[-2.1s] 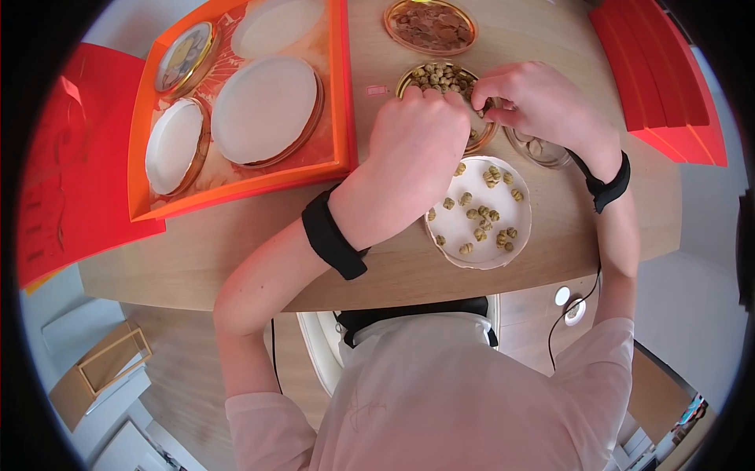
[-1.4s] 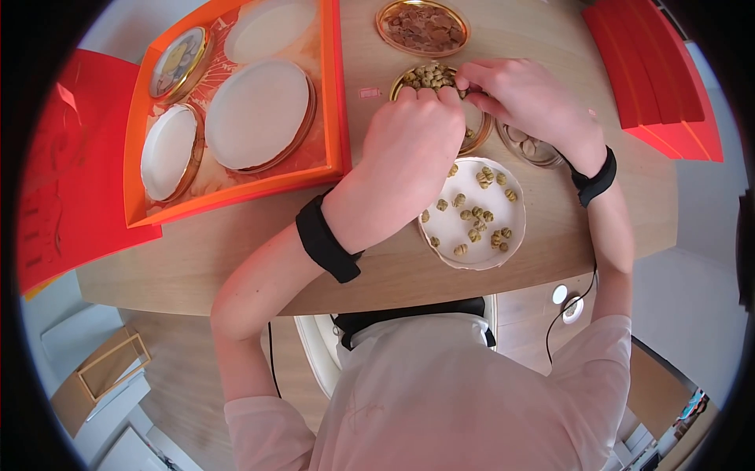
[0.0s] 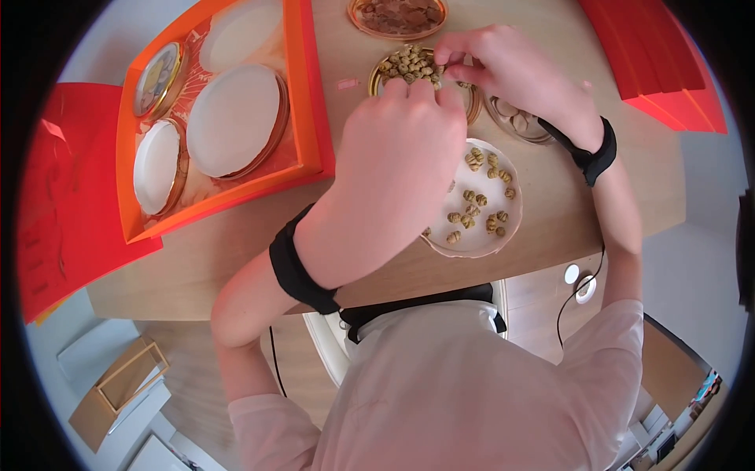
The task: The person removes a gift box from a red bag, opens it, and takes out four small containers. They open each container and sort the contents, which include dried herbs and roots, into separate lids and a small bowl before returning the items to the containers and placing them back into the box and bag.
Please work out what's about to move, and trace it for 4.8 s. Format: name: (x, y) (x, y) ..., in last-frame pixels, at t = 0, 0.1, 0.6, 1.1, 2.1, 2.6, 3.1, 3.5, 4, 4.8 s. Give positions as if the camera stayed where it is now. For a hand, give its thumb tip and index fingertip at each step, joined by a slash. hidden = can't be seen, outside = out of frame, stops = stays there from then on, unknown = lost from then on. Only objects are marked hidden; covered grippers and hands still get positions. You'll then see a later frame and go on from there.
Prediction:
dried green herb ball: hidden hidden hidden (442, 63) (453, 191) hidden hidden hidden hidden hidden
left hand: (445, 124)/(426, 118) (428, 120)/(421, 113) (409, 134)/(411, 129) (411, 131)/(408, 129) (425, 133)/(414, 131) (410, 116)/(413, 112) (408, 109)/(412, 94) (441, 123)/(414, 74) (432, 129)/(413, 93) (413, 136)/(411, 122)
right hand: (449, 69)/(446, 59) (450, 67)/(446, 56) (454, 59)/(445, 47) (451, 65)/(441, 51) (470, 202)/(458, 180) (470, 82)/(464, 56) (467, 82)/(458, 56) (453, 108)/(428, 60) (458, 118)/(433, 63) (450, 93)/(450, 78)

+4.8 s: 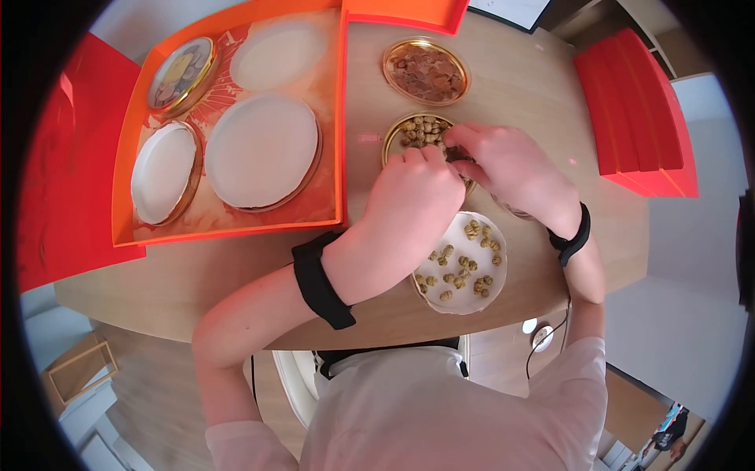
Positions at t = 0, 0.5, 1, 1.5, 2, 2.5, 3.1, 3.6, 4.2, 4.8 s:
pinch of dried green herb balls: hidden hidden hidden hidden hidden (450, 148) (462, 149) (472, 250) hidden hidden
left hand: (421, 200)/(423, 187) (415, 200)/(421, 187) (419, 195)/(428, 176) (419, 191)/(430, 176) (421, 193)/(430, 178) (452, 227)/(464, 211) (458, 241)/(469, 226) (407, 196)/(412, 182) (417, 197)/(413, 189) (411, 198)/(411, 191)
right hand: (461, 166)/(464, 152) (460, 163)/(467, 153) (461, 157)/(465, 147) (461, 156)/(465, 150) (461, 156)/(460, 149) (461, 155)/(459, 145) (471, 154)/(464, 144) (485, 254)/(482, 243) (471, 180)/(466, 163) (468, 170)/(465, 159)

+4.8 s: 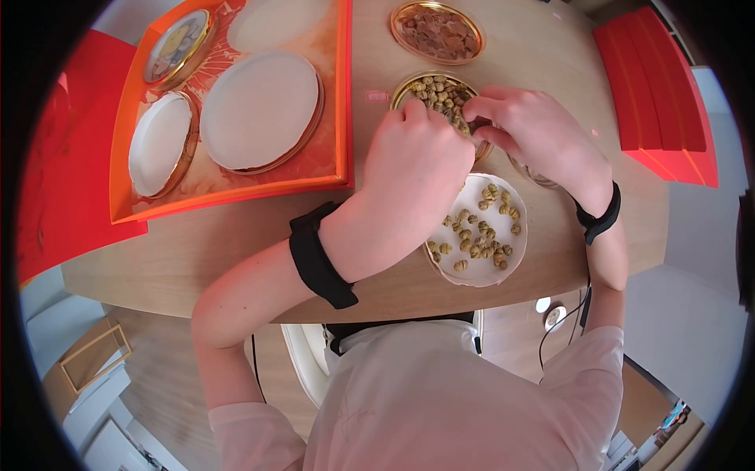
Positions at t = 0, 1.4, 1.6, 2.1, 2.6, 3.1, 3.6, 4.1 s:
pinch of dried green herb balls: (471, 126) (481, 125) (481, 168) hidden hidden hidden hidden hidden
pinch of dried green herb balls: hidden hidden hidden hidden hidden hidden (462, 121) (501, 200)
left hand: (423, 158)/(423, 151) (426, 151)/(426, 143) (430, 149)/(428, 140) (423, 158)/(425, 148) (427, 160)/(430, 149) (443, 162)/(446, 144) (470, 241)/(481, 226) (431, 177)/(429, 161)
right hand: (484, 131)/(481, 119) (495, 129)/(485, 115) (493, 174)/(488, 161) (479, 134)/(469, 96) (465, 132)/(457, 101) (475, 122)/(472, 113) (477, 126)/(473, 115) (512, 202)/(501, 185)

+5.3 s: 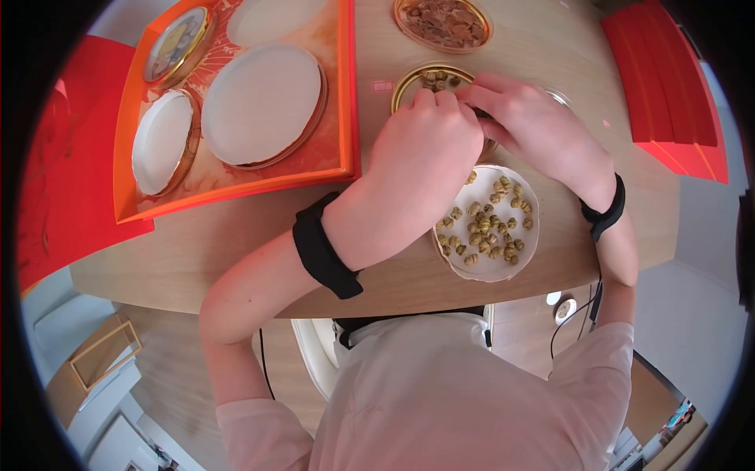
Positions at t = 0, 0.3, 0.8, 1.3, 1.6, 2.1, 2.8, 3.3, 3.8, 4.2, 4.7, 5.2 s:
pinch of dried green herb balls: hidden hidden hidden (482, 111) (469, 115) (462, 109) (522, 203) hidden hidden hidden hidden hidden
left hand: (435, 140)/(439, 124) (437, 140)/(440, 124) (442, 148)/(442, 135) (445, 149)/(460, 128) (478, 250)/(508, 227) (462, 167)/(478, 145) (443, 138)/(444, 108) (458, 144)/(450, 93) (432, 144)/(437, 118) (434, 142)/(440, 122) (437, 141)/(443, 122) (439, 146)/(446, 126)
right hand: (476, 121)/(474, 108) (476, 118)/(475, 109) (480, 120)/(480, 114) (493, 119)/(480, 112) (496, 122)/(480, 113) (492, 120)/(472, 107) (521, 209)/(513, 187) (499, 125)/(479, 96) (498, 128)/(491, 106) (494, 130)/(488, 110) (486, 124)/(490, 111) (482, 117)/(478, 101)

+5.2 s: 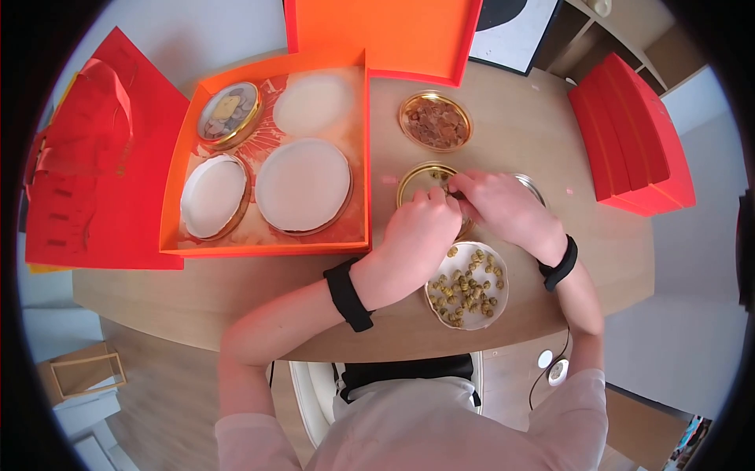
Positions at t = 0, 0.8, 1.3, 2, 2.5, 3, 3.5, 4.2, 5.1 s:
left hand: (429, 227)/(435, 211) (465, 313)/(477, 295) (438, 279)/(453, 265) (429, 231)/(436, 217) (431, 231)/(429, 216) (431, 228)/(428, 221) (460, 223)/(461, 213) (452, 225)/(447, 219) (427, 226)/(429, 219)
right hand: (461, 203)/(459, 191) (463, 205)/(459, 191) (460, 199)/(458, 189) (462, 197)/(463, 191) (479, 254)/(472, 242) (469, 214)/(466, 205) (469, 198)/(466, 194) (490, 191)/(482, 187) (468, 212)/(460, 202)

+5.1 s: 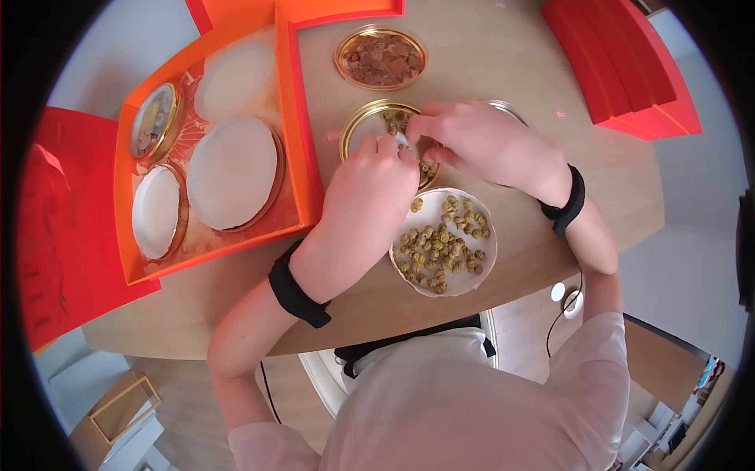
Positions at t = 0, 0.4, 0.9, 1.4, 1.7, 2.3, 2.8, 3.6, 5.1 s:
left hand: (389, 180)/(390, 170) (385, 181)/(388, 169) (444, 260)/(444, 250) (392, 194)/(387, 185) (389, 189)/(385, 179) (391, 190)/(384, 181) (389, 185)/(396, 170) (390, 179)/(397, 162) (401, 190)/(400, 174)
right hand: (437, 153)/(425, 144) (438, 142)/(431, 137) (445, 135)/(435, 129) (450, 202)/(439, 186) (420, 138)/(399, 110) (431, 145)/(416, 137) (424, 152)/(417, 141) (423, 154)/(428, 143) (424, 142)/(390, 123)

